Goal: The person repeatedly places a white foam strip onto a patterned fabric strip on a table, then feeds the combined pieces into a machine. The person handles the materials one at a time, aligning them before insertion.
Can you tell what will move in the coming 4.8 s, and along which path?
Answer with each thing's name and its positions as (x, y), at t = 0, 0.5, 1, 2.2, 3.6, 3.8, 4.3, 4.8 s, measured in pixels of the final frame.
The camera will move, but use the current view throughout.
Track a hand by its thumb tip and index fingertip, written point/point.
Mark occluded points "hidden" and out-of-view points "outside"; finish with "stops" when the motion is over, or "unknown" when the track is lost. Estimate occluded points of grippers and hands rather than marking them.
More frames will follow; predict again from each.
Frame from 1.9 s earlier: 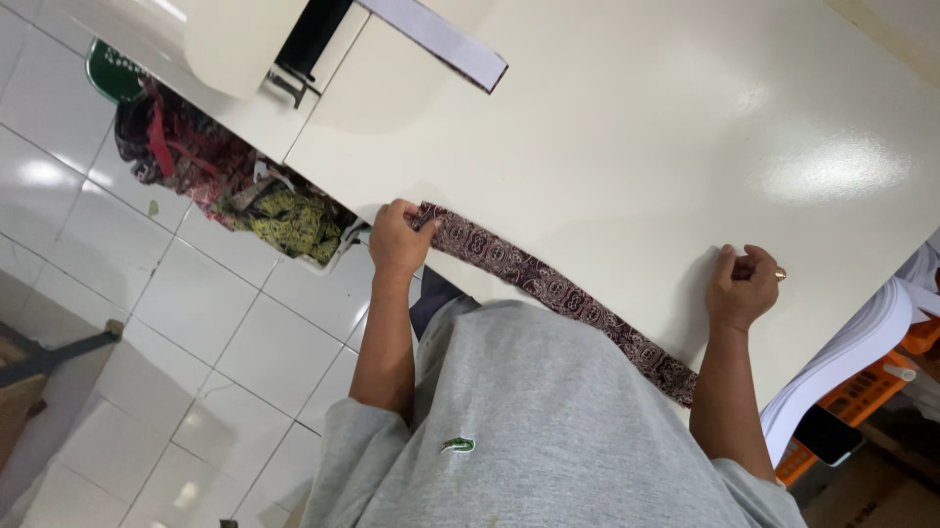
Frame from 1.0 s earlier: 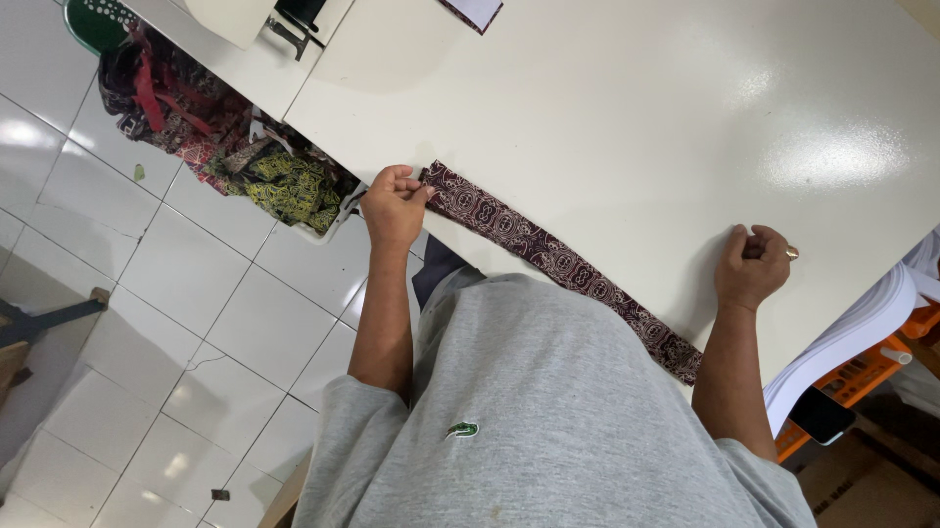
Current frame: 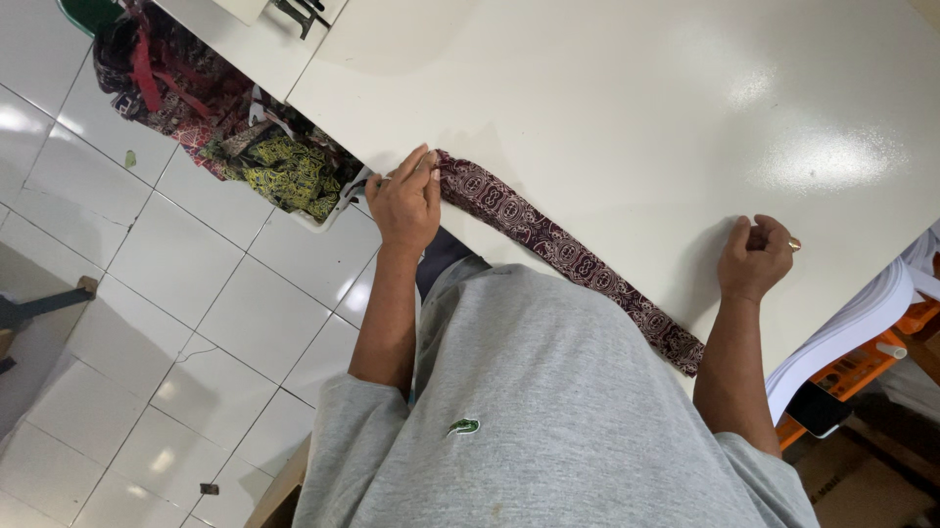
maroon patterned fabric strip: (570, 255) (560, 217) (616, 191) (634, 174) stops
white foam strip: hidden hidden hidden hidden (584, 233) (569, 232) (600, 170) (610, 172)
left hand: (433, 170)/(434, 159) (504, 138)/(502, 128) (462, 84)/(452, 68) (464, 143)/(401, 91) (508, 153)/(506, 134) (445, 121)/(441, 104) (439, 78)/(439, 79) (440, 77)/(430, 80)
right hand: (746, 220)/(755, 221) (570, 273)/(574, 258) (741, 279)/(753, 277) (801, 333)/(810, 353) (653, 324)/(653, 309) (665, 325)/(662, 322) (745, 258)/(741, 257) (753, 249)/(747, 256)

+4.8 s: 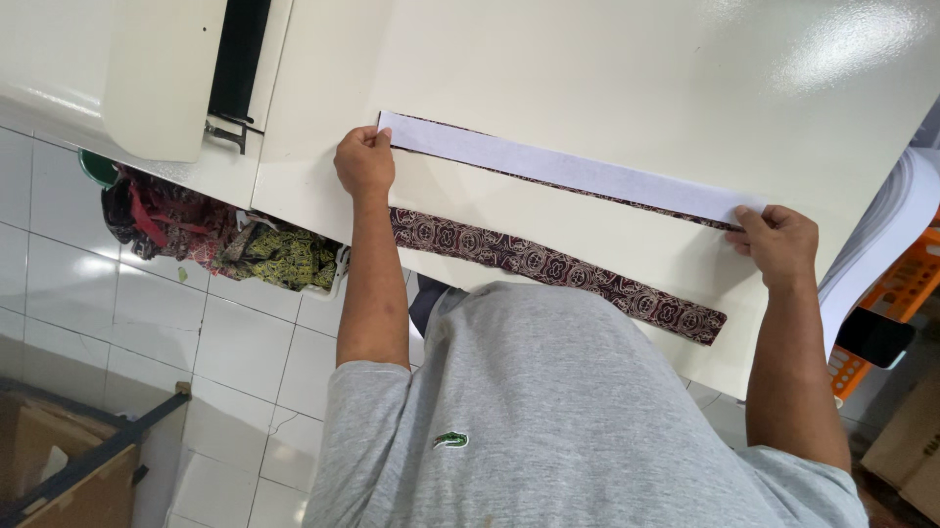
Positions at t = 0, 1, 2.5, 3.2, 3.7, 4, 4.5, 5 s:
maroon patterned fabric strip: (566, 186) (566, 186) (566, 186) (566, 186) (566, 186) (577, 179) (561, 182) (505, 150)
white foam strip: (570, 172) (570, 173) (559, 182) (560, 182) (563, 180) (564, 180) (556, 182) (506, 151)
left hand: (386, 132)/(379, 137) (387, 137)/(388, 135) (418, 148)/(385, 133) (424, 149)/(388, 133) (446, 152)/(387, 132) (448, 150)/(388, 129) (441, 152)/(392, 130) (439, 129)/(353, 95)
right hand: (744, 208)/(743, 215) (739, 212)/(746, 217) (699, 230)/(708, 225) (706, 232)/(724, 223) (718, 235)/(738, 228) (724, 232)/(739, 225) (716, 232)/(763, 224) (759, 228)/(783, 227)

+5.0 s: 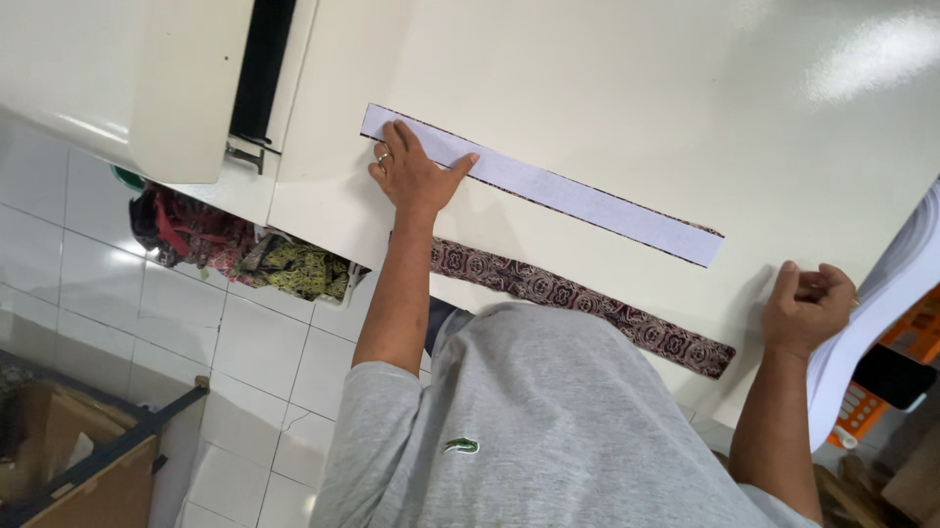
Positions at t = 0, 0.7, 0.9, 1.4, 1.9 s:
maroon patterned fabric strip: (540, 188) (445, 82) (431, 73) (409, 59) (382, 69)
white foam strip: (540, 186) (446, 82) (431, 73) (409, 59) (382, 67)
left hand: (474, 161)/(393, 126) (366, 23)/(297, 19) (347, 8)/(282, 11) (369, 16)/(299, 14) (470, 153)/(404, 116)
right hand: (792, 270)/(816, 271) (774, 250)/(803, 250) stops

